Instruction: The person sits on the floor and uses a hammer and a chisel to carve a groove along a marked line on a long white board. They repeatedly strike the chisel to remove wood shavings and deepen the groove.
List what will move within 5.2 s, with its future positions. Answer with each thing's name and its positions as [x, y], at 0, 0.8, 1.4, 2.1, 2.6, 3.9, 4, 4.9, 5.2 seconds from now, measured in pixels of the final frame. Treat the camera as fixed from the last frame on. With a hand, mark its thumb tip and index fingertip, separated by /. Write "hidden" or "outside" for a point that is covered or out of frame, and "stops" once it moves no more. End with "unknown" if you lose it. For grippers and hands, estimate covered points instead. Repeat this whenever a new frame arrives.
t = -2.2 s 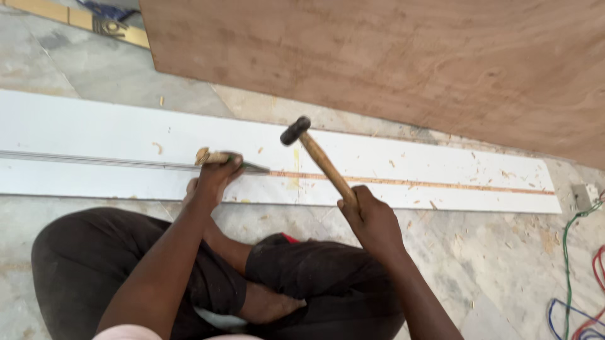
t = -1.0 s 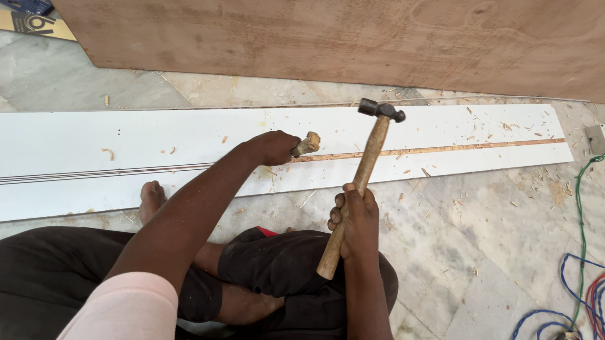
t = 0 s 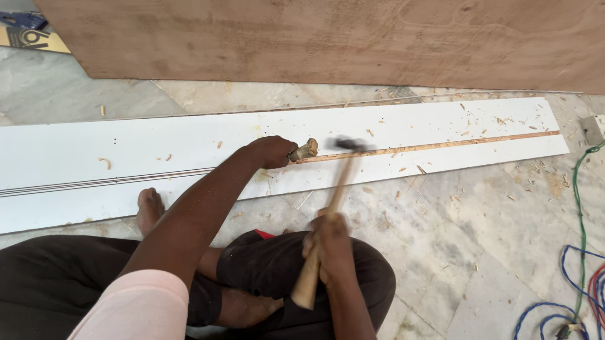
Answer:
ball-peen hammer with wooden handle: [332, 210] [346, 206] [345, 206] [326, 212] [332, 207] [342, 204] [327, 211] [320, 212] [317, 213]
chisel with worn wooden handle: [294, 155] [284, 145] [290, 152] [290, 155] [284, 155] [287, 150] [286, 151] [281, 154] [226, 110]
left hand: [283, 161]/[289, 158] [281, 152]/[286, 148] [283, 158]/[287, 155] [282, 161]/[288, 158] [276, 161]/[283, 156] [282, 157]/[286, 152] [280, 158]/[285, 152] [274, 162]/[281, 153] [233, 120]/[233, 103]
right hand: [324, 212]/[317, 216] [335, 207]/[332, 210] [333, 207]/[330, 213] [315, 217]/[313, 221] [322, 214]/[317, 211] [327, 215]/[324, 212] [316, 219]/[314, 218] [310, 219]/[308, 221] [307, 213]/[307, 217]

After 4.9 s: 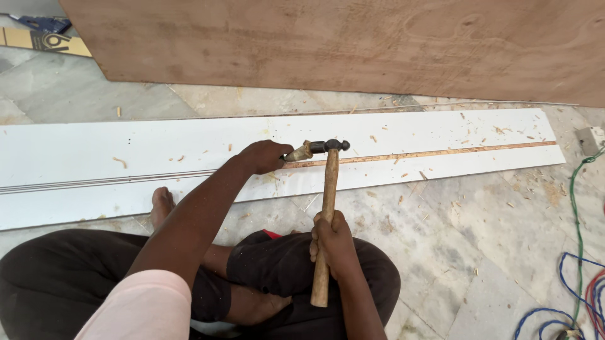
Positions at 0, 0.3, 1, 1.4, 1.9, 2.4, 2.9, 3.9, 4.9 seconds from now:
ball-peen hammer with wooden handle: [328, 212] [325, 213] [323, 211] [322, 209] [321, 209] [320, 209] [315, 207] [289, 175] [277, 185]
chisel with worn wooden handle: [288, 157] [237, 113] [184, 106] [205, 149] [209, 161] [213, 161] [228, 155] [232, 147] [236, 150]
left hand: [281, 164]/[289, 156] [244, 123]/[244, 107] [202, 102]/[194, 103] [214, 146]/[213, 142] [219, 161]/[217, 155] [223, 163]/[220, 158] [236, 159]/[228, 152] [238, 152]/[232, 149] [240, 155]/[233, 155]
right hand: [318, 219]/[316, 220] [316, 213]/[315, 217] [313, 213]/[314, 218] [312, 213]/[313, 217] [311, 211]/[312, 217] [310, 213]/[311, 218] [306, 214]/[305, 216] [273, 218]/[286, 214] [277, 211]/[292, 194]

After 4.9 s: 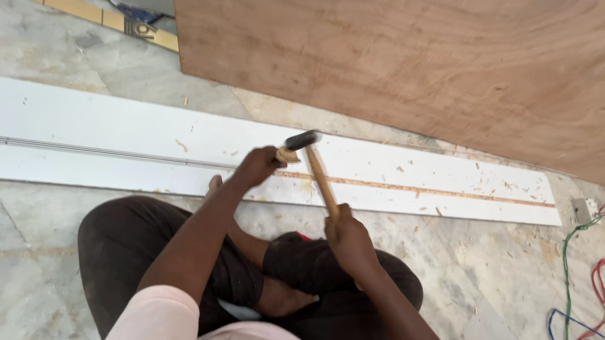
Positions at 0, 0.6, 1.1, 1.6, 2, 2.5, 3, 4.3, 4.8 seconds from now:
ball-peen hammer with wooden handle: [327, 196] [353, 186] [353, 211] [368, 214] [391, 221] [400, 228] [364, 230] [362, 231] [382, 225]
chisel with worn wooden handle: [282, 159] [239, 156] [284, 146] [319, 171] [320, 174] [319, 175] [315, 180] [319, 172] [317, 172]
left hand: [285, 164]/[277, 162] [246, 155]/[246, 151] [291, 155]/[294, 150] [311, 178]/[318, 175] [313, 182]/[320, 178] [311, 183]/[319, 179] [303, 186]/[310, 181] [314, 179]/[317, 174] [310, 179]/[316, 173]
right hand: [324, 219]/[338, 208] [348, 210]/[351, 216] [342, 217]/[341, 222] [356, 217]/[354, 224] [376, 226]/[372, 229] [385, 235]/[381, 234] [355, 230]/[350, 232] [354, 231]/[348, 235] [370, 233]/[364, 234]

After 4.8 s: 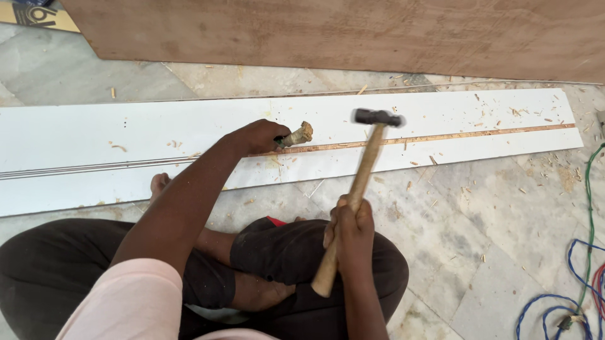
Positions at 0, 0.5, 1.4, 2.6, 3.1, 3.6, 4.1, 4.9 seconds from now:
ball-peen hammer with wooden handle: [356, 193] [323, 203] [339, 202] [333, 201] [334, 205] [340, 203] [353, 196] [354, 200]
right hand: [342, 204]/[338, 205] [311, 211]/[313, 214] [329, 206]/[327, 208] [318, 211]/[318, 213] [324, 218]/[320, 217] [328, 213]/[325, 214] [338, 214]/[337, 212] [342, 213]/[339, 209]

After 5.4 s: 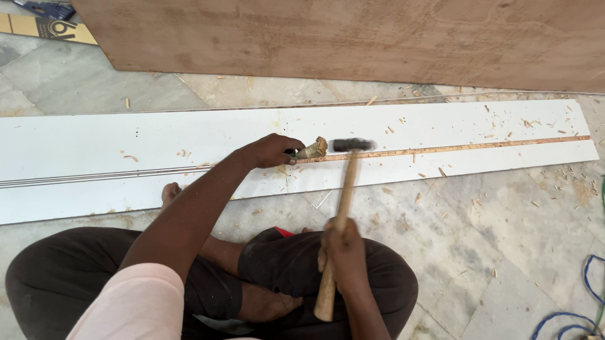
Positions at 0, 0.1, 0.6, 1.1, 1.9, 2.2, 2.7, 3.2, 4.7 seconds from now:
ball-peen hammer with wooden handle: [341, 219] [339, 218] [337, 214] [365, 213] [330, 216] [337, 219] [332, 215] [332, 212] [294, 187]
chisel with worn wooden handle: [300, 154] [295, 153] [289, 149] [309, 151] [287, 154] [246, 128] [200, 142] [205, 151] [221, 149]
left hand: [295, 164]/[304, 149] [289, 164]/[298, 151] [281, 159]/[291, 146] [302, 160]/[311, 148] [278, 163]/[287, 148] [256, 139]/[252, 120] [217, 149]/[205, 141] [226, 154]/[213, 151] [229, 153]/[223, 151]
right hand: [326, 227]/[326, 227] [328, 227]/[325, 230] [321, 226]/[322, 226] [352, 219]/[348, 219] [320, 229]/[317, 228] [327, 222]/[324, 223] [323, 217]/[321, 219] [321, 216]/[321, 219] [288, 220]/[297, 209]

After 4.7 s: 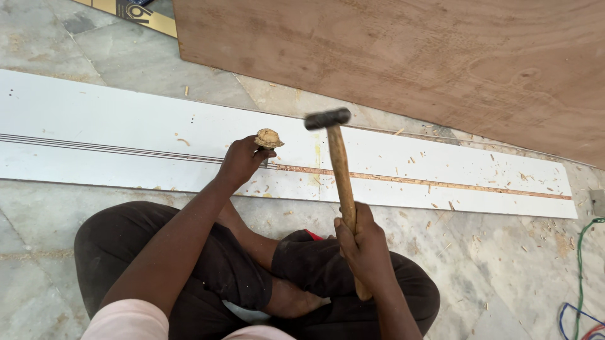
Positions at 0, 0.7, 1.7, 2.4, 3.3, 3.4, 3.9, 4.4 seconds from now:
ball-peen hammer with wooden handle: [345, 194] [509, 120] [353, 155] [334, 189] [313, 178] [307, 174] [276, 160] [272, 140]
right hand: [337, 221]/[343, 214] [428, 200]/[420, 199] [346, 195]/[357, 192] [329, 209]/[336, 216] [310, 201]/[319, 207] [304, 195]/[316, 197] [283, 176]/[301, 166] [282, 160]/[298, 151]

